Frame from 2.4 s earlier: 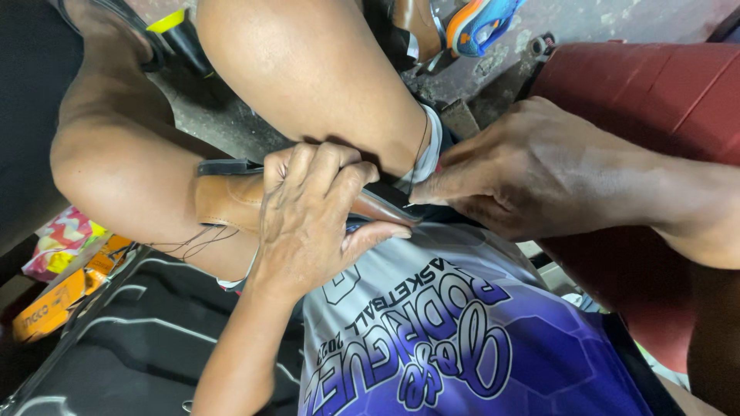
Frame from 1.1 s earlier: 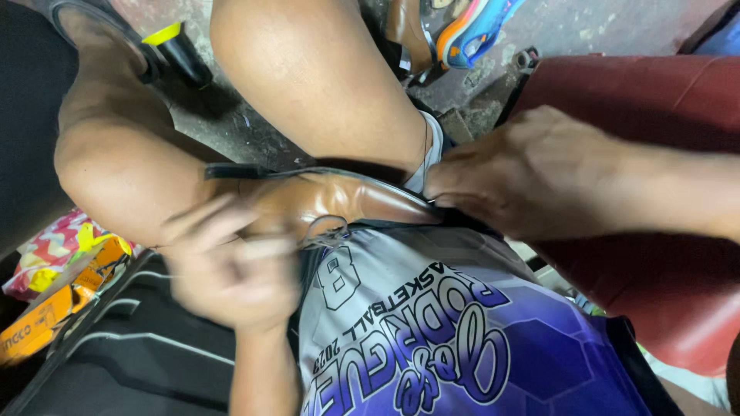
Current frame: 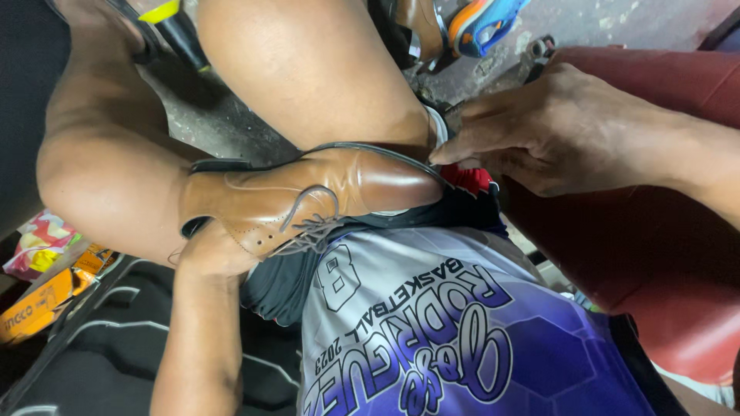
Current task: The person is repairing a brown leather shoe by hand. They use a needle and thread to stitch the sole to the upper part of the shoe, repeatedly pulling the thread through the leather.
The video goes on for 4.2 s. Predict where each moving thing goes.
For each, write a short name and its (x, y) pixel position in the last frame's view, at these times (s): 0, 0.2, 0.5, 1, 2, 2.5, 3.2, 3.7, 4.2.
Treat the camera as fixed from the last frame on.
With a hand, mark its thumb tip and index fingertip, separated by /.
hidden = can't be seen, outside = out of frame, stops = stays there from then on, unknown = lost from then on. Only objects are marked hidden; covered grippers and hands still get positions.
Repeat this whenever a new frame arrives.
brown leather shoe: (310, 199) (312, 198) (313, 204) (308, 204) (288, 222) (205, 223) (269, 198) (238, 205) (257, 215)
wooden-handled stitching awl: (437, 169) (435, 168) hidden hidden (442, 208) stops
black stitching thread: (177, 257) (184, 257) (189, 255) (185, 257) (192, 268) (215, 256) (247, 239) hidden hidden
left hand: (286, 214)/(292, 193) (319, 202)/(322, 186) (322, 208)/(326, 194) (321, 204)/(324, 194) (185, 284)/(181, 274) (245, 233)/(185, 189) (245, 244)/(239, 227) (252, 263)/(246, 251) (259, 294)/(256, 281)
right hand: (493, 161)/(439, 156) (494, 165)/(436, 160) (497, 184)/(442, 168) (458, 190)/(426, 172) (278, 271)/(235, 254) (284, 261)/(210, 225) (356, 249)/(331, 235) (329, 265)/(312, 254) (314, 281)/(292, 275)

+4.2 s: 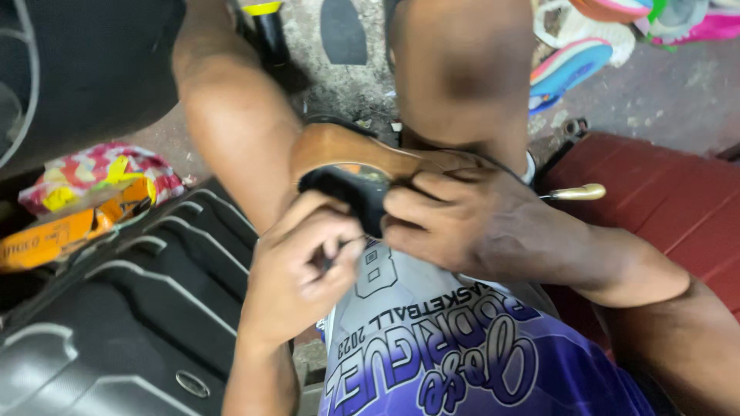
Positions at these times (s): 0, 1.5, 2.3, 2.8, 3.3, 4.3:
brown leather shoe: (382, 173) (360, 220) (374, 218) (375, 220) (373, 218) (364, 221)
left hand: (349, 251)/(345, 239) (383, 251)/(382, 245) (388, 234)/(391, 225) (388, 237)/(392, 227) (391, 232)/(394, 222) (362, 243)/(364, 232)
right hand: (415, 246)/(397, 236) (487, 207)/(469, 196) (532, 199)/(509, 185) (539, 209)/(505, 182) (532, 205)/(502, 176) (521, 205)/(514, 194)

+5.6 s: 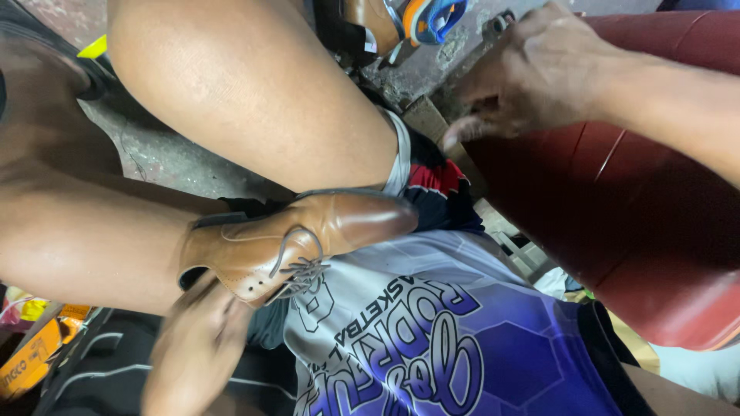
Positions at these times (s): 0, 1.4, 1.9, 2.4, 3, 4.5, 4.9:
brown leather shoe: (295, 240) (258, 246) (276, 244) (272, 243) (262, 243) (317, 244) (319, 241)
wooden-handled stitching awl: hidden (498, 115) hidden hidden hidden (457, 202) (461, 200)
black stitching thread: hidden (452, 144) (437, 221) (434, 217) (430, 211) (446, 194) (446, 189)
left hand: (246, 297)/(251, 263) (384, 202)/(413, 123) (439, 226)/(390, 94) (441, 223)/(391, 95) (436, 217)/(376, 88) (309, 274)/(304, 250) (289, 282)/(296, 267)
right hand: (455, 149)/(473, 102) (474, 154)/(478, 158) (429, 150)/(419, 135) (504, 134)/(478, 114) (463, 203)/(432, 170) (426, 247)/(403, 203) (431, 242)/(412, 200)

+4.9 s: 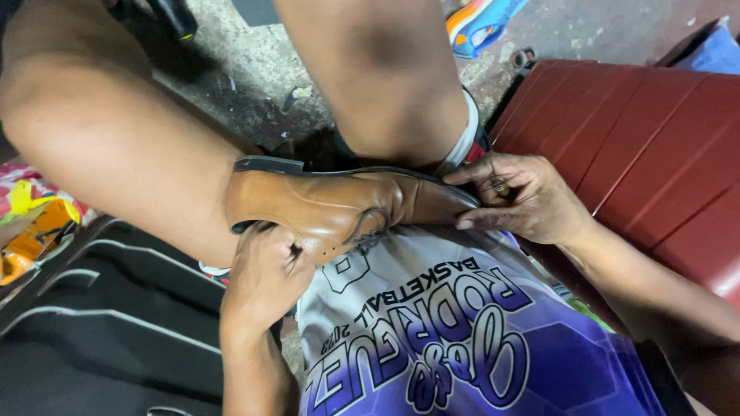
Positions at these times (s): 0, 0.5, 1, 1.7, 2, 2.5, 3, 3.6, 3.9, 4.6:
brown leather shoe: (349, 208) (343, 201) (344, 201) (351, 202) (347, 207) (342, 203) (341, 202) (337, 222) (341, 215) (346, 239)
wooden-handled stitching awl: (501, 188) (498, 183) (485, 193) (493, 185) (491, 197) (508, 168) (530, 132) (461, 182) hidden hidden
black stitching thread: (493, 173) (334, 215) (219, 246) (199, 246) (211, 239) (195, 244) (203, 242) (210, 265) (260, 266) (442, 270)
left hand: (311, 244)/(320, 230) (287, 243)/(275, 234) (45, 276)/(56, 312) (293, 227)/(298, 208) (303, 232)/(289, 240) (310, 225)/(317, 210) (317, 250)/(332, 220) (327, 254)/(325, 242) (254, 260)/(241, 249) (421, 300)/(371, 257)
right hand: (462, 227)/(450, 182) (462, 223)/(454, 179) (449, 224)/(449, 185) (468, 221)/(459, 177) (458, 227)/(447, 181) (486, 222)/(467, 128) (516, 145)/(514, 167) (437, 182)/(459, 202) (440, 173)/(467, 198) (482, 165)/(455, 186)

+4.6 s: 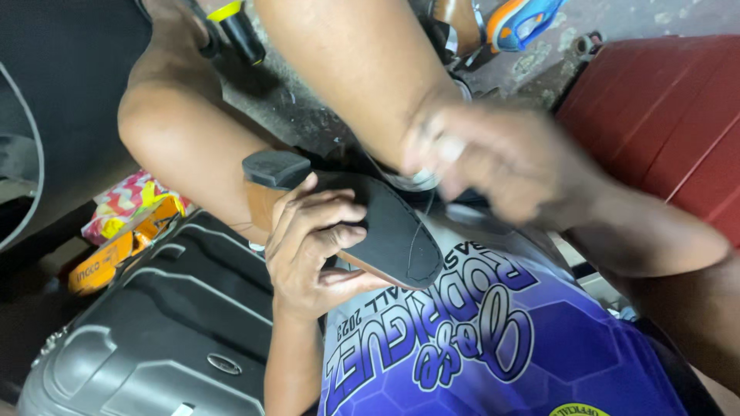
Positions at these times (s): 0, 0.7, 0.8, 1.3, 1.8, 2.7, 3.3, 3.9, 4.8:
brown leather shoe: (347, 222) (339, 223) (339, 224) (343, 220) (312, 203) (307, 190) (346, 187) (355, 200) (348, 215)
wooden-handled stitching awl: hidden (405, 278) (405, 277) (414, 267) (427, 233) (448, 210) (461, 195) (457, 188) hidden
black stitching thread: (416, 248) (422, 230) (422, 230) (422, 230) (422, 230) (422, 230) (422, 230) (322, 238) (236, 245)
left hand: (406, 278)/(354, 234) (404, 279)/(353, 249) (407, 278)/(356, 249) (414, 277)/(366, 240) (415, 264)/(393, 203) (420, 244)/(394, 194) (305, 226)/(319, 195) (288, 192)/(315, 174) (364, 217)/(373, 205)
right hand: (443, 149)/(425, 170) (477, 279)/(403, 265) (475, 277)/(403, 264) (502, 266)/(411, 251) (468, 235)/(434, 230) (445, 231)/(435, 220) (483, 205)/(460, 193) (483, 191)/(453, 183) (471, 201)/(456, 187)

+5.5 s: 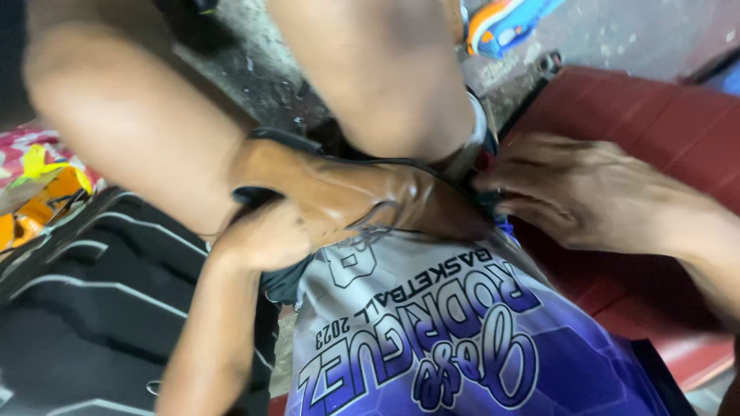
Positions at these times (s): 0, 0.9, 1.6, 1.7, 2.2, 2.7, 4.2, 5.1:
brown leather shoe: (358, 199) (301, 174) (296, 191) (288, 195) (325, 191) (343, 199) (353, 209) (350, 201)
wooden-handled stitching awl: hidden hidden (527, 181) (527, 181) (527, 181) (527, 181) (483, 202) (476, 197)
black stitching thread: hidden (225, 238) (192, 243) (163, 253) (205, 244) (213, 226) (220, 222) (223, 218)
left hand: (339, 223)/(348, 211) (195, 235)/(189, 235) (280, 252)/(261, 246) (267, 263)/(258, 257) (315, 231)/(308, 213) (375, 224)/(385, 208) (380, 230)/(378, 229) (383, 227)/(374, 228)
right hand: (505, 213)/(482, 181) (367, 225)/(345, 207) (353, 244)/(324, 211) (341, 249)/(315, 216) (356, 278)/(342, 270) (351, 312)/(318, 301) (498, 212)/(482, 191) (489, 204)/(477, 188)

